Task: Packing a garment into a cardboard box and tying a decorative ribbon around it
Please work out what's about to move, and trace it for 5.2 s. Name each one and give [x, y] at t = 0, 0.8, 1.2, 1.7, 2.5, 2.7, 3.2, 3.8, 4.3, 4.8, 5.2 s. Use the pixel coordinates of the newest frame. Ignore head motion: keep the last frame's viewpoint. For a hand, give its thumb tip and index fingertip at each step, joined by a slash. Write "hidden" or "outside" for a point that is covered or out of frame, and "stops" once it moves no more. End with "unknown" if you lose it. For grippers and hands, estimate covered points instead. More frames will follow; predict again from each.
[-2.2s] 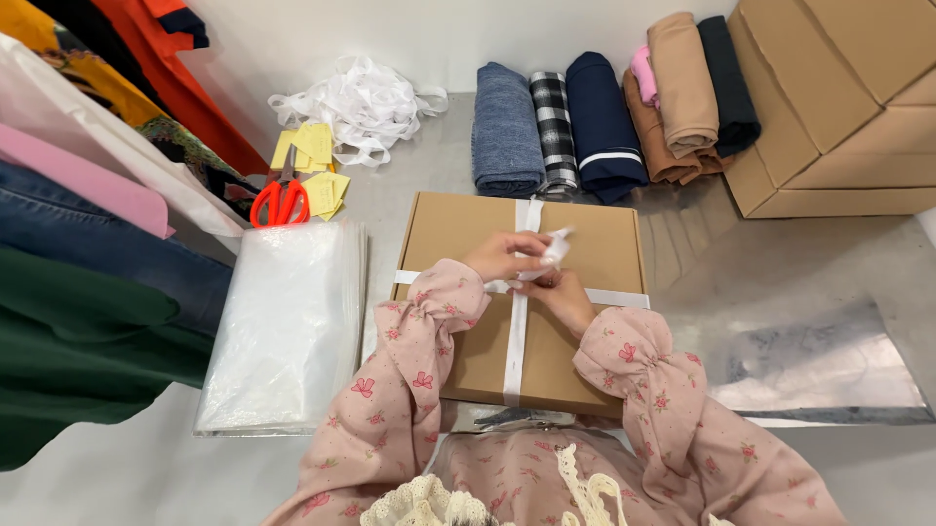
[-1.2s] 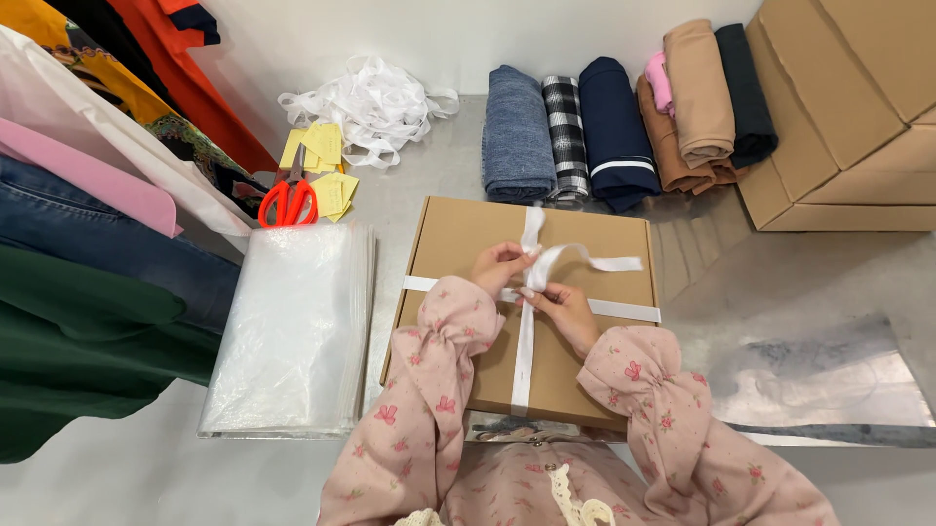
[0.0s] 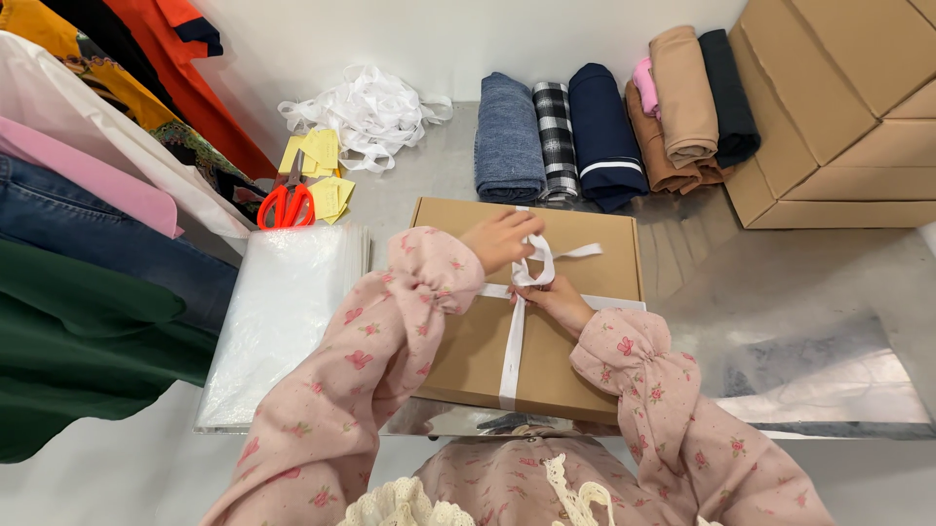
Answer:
left hand: [526, 254]/[526, 252] [514, 295]/[512, 283] [542, 313]/[532, 306] [548, 291]/[525, 262] [481, 265]/[491, 267] [464, 262]/[472, 259] [459, 265]/[462, 268] [440, 297]/[435, 301] [442, 292]/[446, 299] [447, 308]/[451, 315] [449, 308]/[447, 309]
right hand: [510, 286]/[510, 286] [526, 284]/[525, 279] [522, 283]/[521, 278] [521, 289]/[519, 283] [538, 293]/[534, 280] [556, 281]/[551, 270] [612, 281]/[611, 271] [626, 289]/[625, 285] [641, 279]/[645, 274] [635, 296]/[668, 276] [639, 299]/[647, 296]

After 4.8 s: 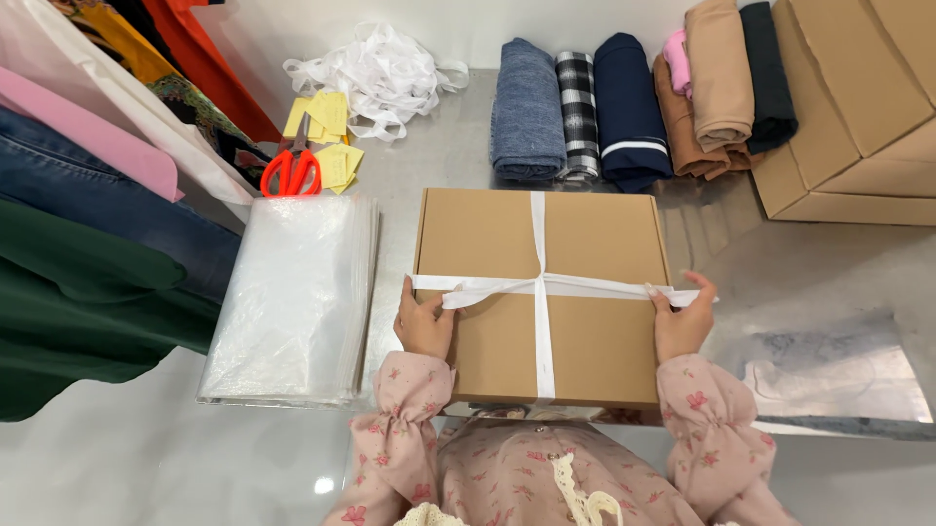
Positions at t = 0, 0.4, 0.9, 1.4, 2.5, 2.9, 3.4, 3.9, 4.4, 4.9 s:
white ribbon: [540, 282] [537, 282] [539, 281] [537, 280] [539, 278] [535, 272] [538, 270] [532, 270] stops
left hand: [456, 298]/[460, 306] [457, 298]/[454, 298] [459, 288]/[457, 283] [455, 291]/[457, 292] [456, 284]/[452, 284] [454, 279]/[450, 279] [463, 280]/[455, 282] [453, 282]/[448, 284] [455, 276]/[450, 282] [451, 270]/[449, 270]
right hand: [652, 293]/[688, 275] [654, 295]/[661, 293] [651, 291]/[658, 294] [648, 289]/[654, 290] [637, 321]/[642, 318] [631, 312]/[638, 310] [642, 313]/[647, 311] [639, 290]/[648, 287] stops

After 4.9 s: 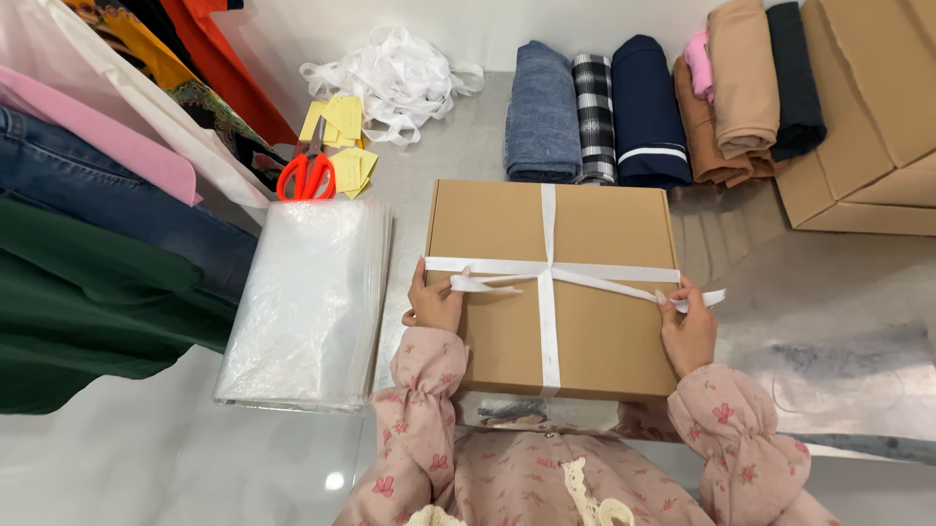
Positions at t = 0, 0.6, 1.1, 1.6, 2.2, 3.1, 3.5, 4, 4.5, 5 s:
left hand: [464, 276]/[461, 276] [464, 275]/[460, 277] [463, 278]/[462, 278] [458, 271]/[457, 273] [467, 276]/[447, 248] [544, 264]/[533, 258] [537, 271]/[526, 268] [536, 273]/[524, 273] [528, 277]/[517, 277] [538, 276]/[527, 283]
right hand: [663, 296]/[671, 300] [660, 296]/[669, 299] [667, 291]/[676, 297] [676, 275]/[685, 281] [663, 273]/[671, 252] [577, 259]/[579, 261] [575, 261]/[575, 269] [576, 264]/[566, 269] [571, 262]/[555, 268] [575, 263]/[558, 270]

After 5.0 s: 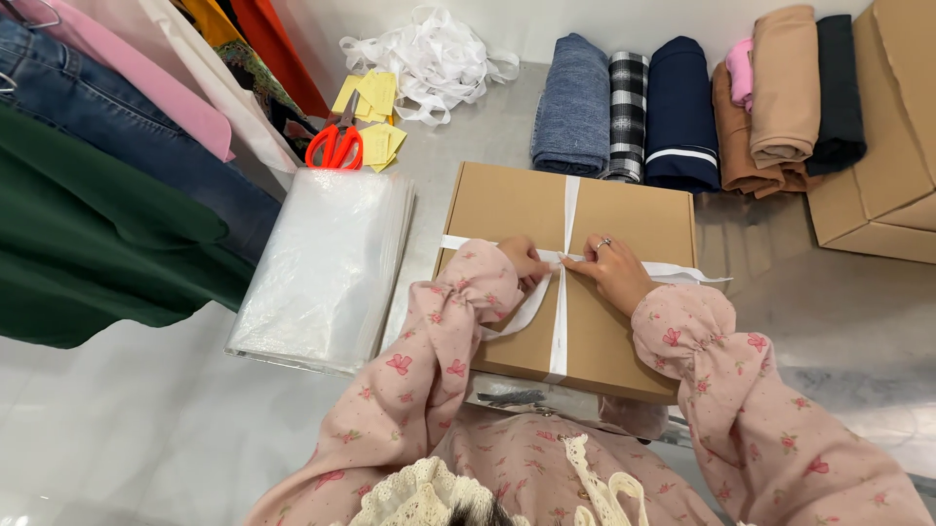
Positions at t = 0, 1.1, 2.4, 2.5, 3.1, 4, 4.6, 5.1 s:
left hand: [549, 269]/[538, 276] [489, 218]/[500, 217] [562, 262]/[559, 268] [556, 255]/[556, 260] [547, 240]/[543, 243] [569, 233]/[563, 234] [566, 231]/[562, 226] [571, 240]/[573, 228]

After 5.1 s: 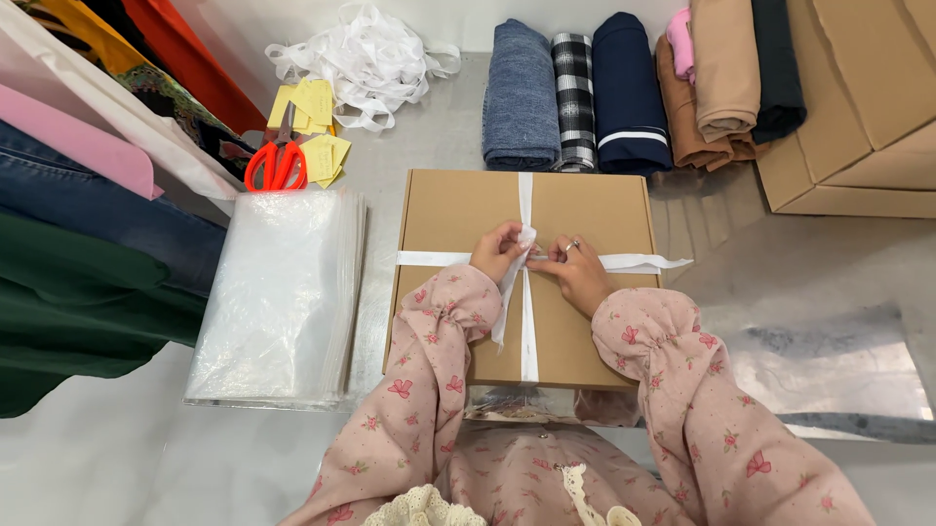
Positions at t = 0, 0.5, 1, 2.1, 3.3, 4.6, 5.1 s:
left hand: [534, 243]/[535, 230] [528, 243]/[506, 224] [525, 247]/[529, 249] [531, 252]/[532, 255] [522, 258]/[522, 261] [522, 252]/[522, 256] [522, 249]/[519, 254]
right hand: [552, 262]/[530, 268] [552, 265]/[531, 269] [554, 262]/[538, 267] [564, 270]/[574, 269] [571, 233]/[559, 248] [535, 249]/[529, 256] [545, 250]/[540, 239]

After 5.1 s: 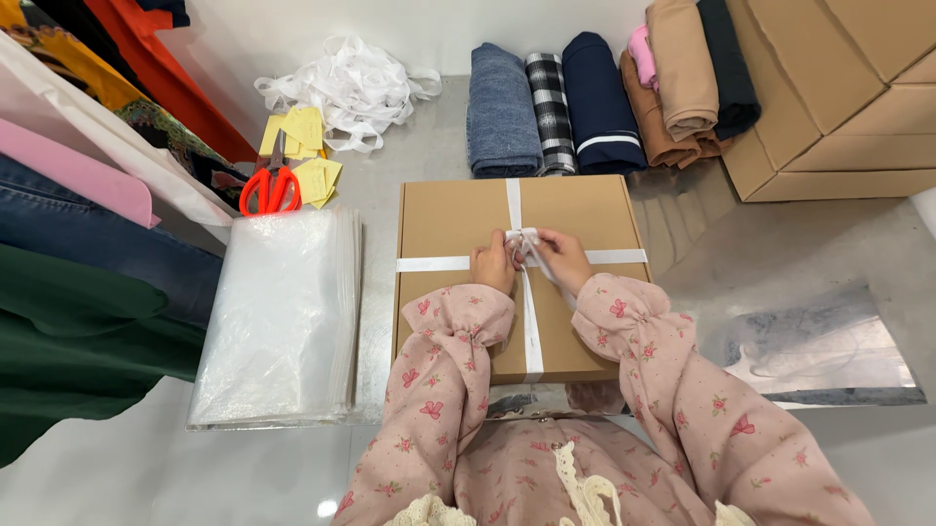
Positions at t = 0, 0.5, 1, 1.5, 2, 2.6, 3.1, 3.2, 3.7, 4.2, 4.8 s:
left hand: [510, 243]/[508, 248] [514, 242]/[509, 244] [523, 247]/[503, 230] [525, 249]/[509, 245] [522, 248]/[508, 243] [523, 260]/[522, 253] [520, 260]/[523, 252] [518, 259]/[521, 252] [505, 250]/[518, 245] [520, 242]/[515, 233] [522, 240]/[515, 231]
right hand: [531, 240]/[526, 231] [518, 236]/[532, 218] [516, 242]/[520, 232] [529, 228]/[522, 240] [516, 260]/[519, 249] [521, 248]/[518, 245] [536, 257]/[529, 259] [536, 254]/[530, 259] [526, 271]/[519, 265] [527, 262]/[524, 259] [528, 259]/[522, 258]

